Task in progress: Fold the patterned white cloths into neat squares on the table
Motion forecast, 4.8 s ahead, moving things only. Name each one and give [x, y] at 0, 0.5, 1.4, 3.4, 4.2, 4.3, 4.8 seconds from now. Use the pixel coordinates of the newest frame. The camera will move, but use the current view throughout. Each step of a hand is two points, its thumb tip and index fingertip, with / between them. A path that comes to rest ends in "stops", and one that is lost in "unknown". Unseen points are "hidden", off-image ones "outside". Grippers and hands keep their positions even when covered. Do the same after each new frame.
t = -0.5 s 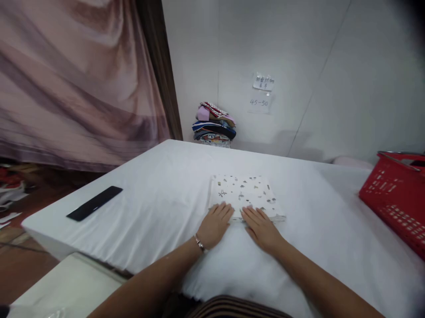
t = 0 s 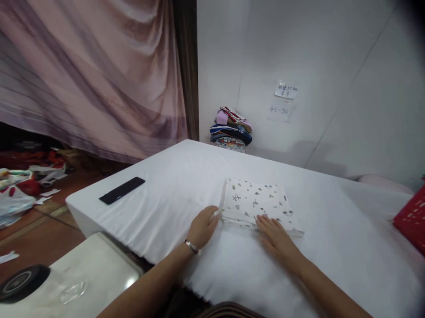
left hand: [218, 217]/[219, 210] [223, 222]/[223, 218] [226, 221]/[222, 222] [227, 214]/[222, 208] [227, 216]/[222, 208] [227, 216]/[222, 208] [227, 212]/[222, 208]
right hand: [261, 237]/[255, 219] [228, 220]/[225, 214] [231, 214]/[230, 217] [232, 213]/[230, 216] [231, 212]/[229, 216] [231, 214]/[228, 217] [249, 213]/[245, 216]

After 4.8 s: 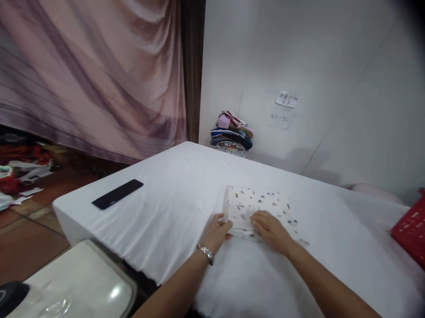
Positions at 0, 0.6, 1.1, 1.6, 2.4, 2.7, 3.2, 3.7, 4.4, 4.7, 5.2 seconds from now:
white patterned cloth: [258, 209] [258, 213] [260, 212] [263, 218] [260, 219] [258, 219] [259, 218] [265, 221] [294, 231] [294, 230] [267, 215]
left hand: [232, 221]/[226, 216] [231, 221]/[225, 213] [233, 222]/[225, 212] [231, 230]/[225, 212] [257, 211]/[247, 196] [249, 205]/[241, 192] [236, 203]/[225, 191] [239, 207]/[228, 199] [247, 198]/[243, 195] [259, 199]/[252, 193] [237, 199]/[233, 200]
right hand: [256, 222]/[251, 225] [296, 224]/[296, 227] [295, 227]/[298, 230] [298, 235]/[301, 224] [269, 209]/[272, 198] [272, 204]/[276, 195] [290, 218]/[294, 208] [294, 218]/[291, 221] [319, 226]/[320, 228] [315, 222]/[317, 227] [282, 193]/[285, 190]

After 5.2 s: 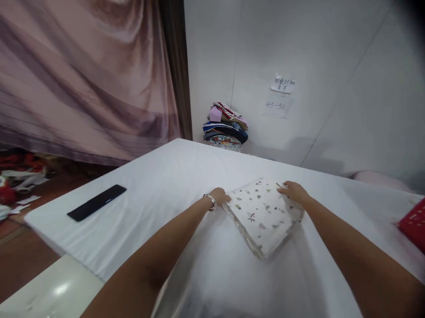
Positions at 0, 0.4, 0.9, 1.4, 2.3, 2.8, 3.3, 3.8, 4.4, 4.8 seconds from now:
white patterned cloth: [262, 215] [254, 206] [255, 207] [253, 205] [253, 202] [251, 202] [251, 200] [251, 199] [259, 203] [303, 241]
left hand: [229, 200]/[225, 201] [222, 198]/[219, 194] [215, 206]/[222, 204] [215, 207]/[222, 208] [267, 242]/[262, 232] [264, 241]/[261, 240] [257, 245]/[268, 233] [249, 239]/[273, 234] [248, 234]/[268, 222] [267, 234]/[258, 197]
right hand: [279, 190]/[282, 185] [246, 209]/[244, 201] [252, 243]/[245, 231] [253, 247]/[244, 235] [292, 200]/[293, 205] [285, 202]/[290, 206] [286, 193]/[291, 198] [283, 192]/[288, 194] [295, 189]/[293, 183] [319, 169]/[321, 170]

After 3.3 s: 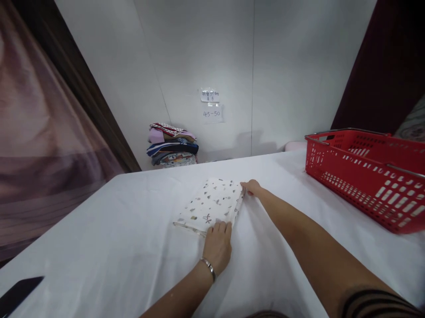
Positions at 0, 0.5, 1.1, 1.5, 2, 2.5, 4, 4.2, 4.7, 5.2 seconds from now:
white patterned cloth: [212, 205] [212, 205] [217, 204] [251, 217] [234, 238] [237, 238] [237, 238] [240, 239] [237, 241] [236, 238]
left hand: [226, 242]/[232, 226] [218, 241]/[234, 225] [212, 237]/[223, 218] [214, 229]/[204, 202] [196, 232]/[194, 226] [197, 229]/[193, 224] [198, 225]/[200, 216] [213, 229]/[212, 214] [218, 233]/[212, 217] [218, 232]/[211, 217]
right hand: [240, 185]/[244, 187] [237, 185]/[241, 185] [242, 179]/[240, 174] [249, 157]/[251, 157] [220, 189]/[225, 188] [228, 189]/[228, 184] [225, 192]/[225, 187] [226, 192]/[227, 185] [216, 202]/[216, 191] [219, 205]/[221, 192]

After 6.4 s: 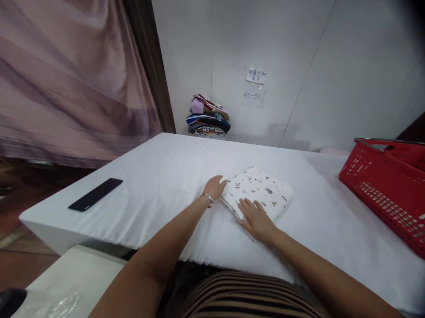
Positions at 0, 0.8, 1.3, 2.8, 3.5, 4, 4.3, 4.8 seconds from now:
white patterned cloth: [257, 194] [252, 200] [258, 181] [258, 176] stops
left hand: [227, 182]/[224, 178] [225, 187]/[224, 186] [239, 179]/[234, 179] [237, 189]/[240, 187] [236, 187]/[239, 187] [238, 188]/[239, 189] [238, 187]/[239, 188] [236, 191]/[239, 189]
right hand: [240, 216]/[238, 200] [279, 182]/[282, 179] [273, 167]/[281, 162] [263, 196]/[259, 194] [261, 195]/[256, 193] [260, 195]/[256, 193] [261, 194]/[257, 193] [258, 198]/[255, 195]

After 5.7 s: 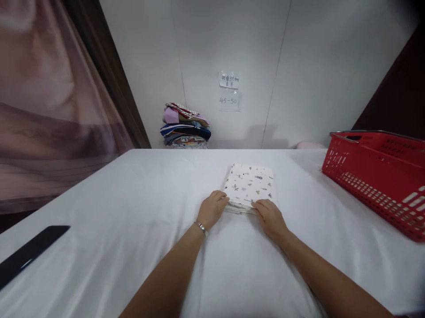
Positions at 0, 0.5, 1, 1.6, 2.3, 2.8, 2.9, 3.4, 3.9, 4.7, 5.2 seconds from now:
white patterned cloth: [250, 187] [251, 186] [251, 187] [249, 186] [251, 187] [257, 191] [258, 191] [256, 191] [251, 197] stops
left hand: [226, 202]/[230, 201] [225, 204]/[229, 203] [233, 207]/[235, 202] [229, 205]/[234, 202] [229, 206]/[232, 201] [241, 216]/[246, 211] [241, 216]/[245, 210] [240, 216]/[245, 213] [237, 215]/[240, 213] stops
right hand: [255, 209]/[250, 205] [254, 209]/[249, 208] [245, 209]/[244, 207] [245, 208]/[243, 207] [274, 218]/[271, 206] [299, 217]/[289, 206] [299, 219]/[289, 206] [271, 222]/[265, 204] [234, 173]/[236, 178] [235, 173]/[236, 178] [233, 178]/[234, 178]

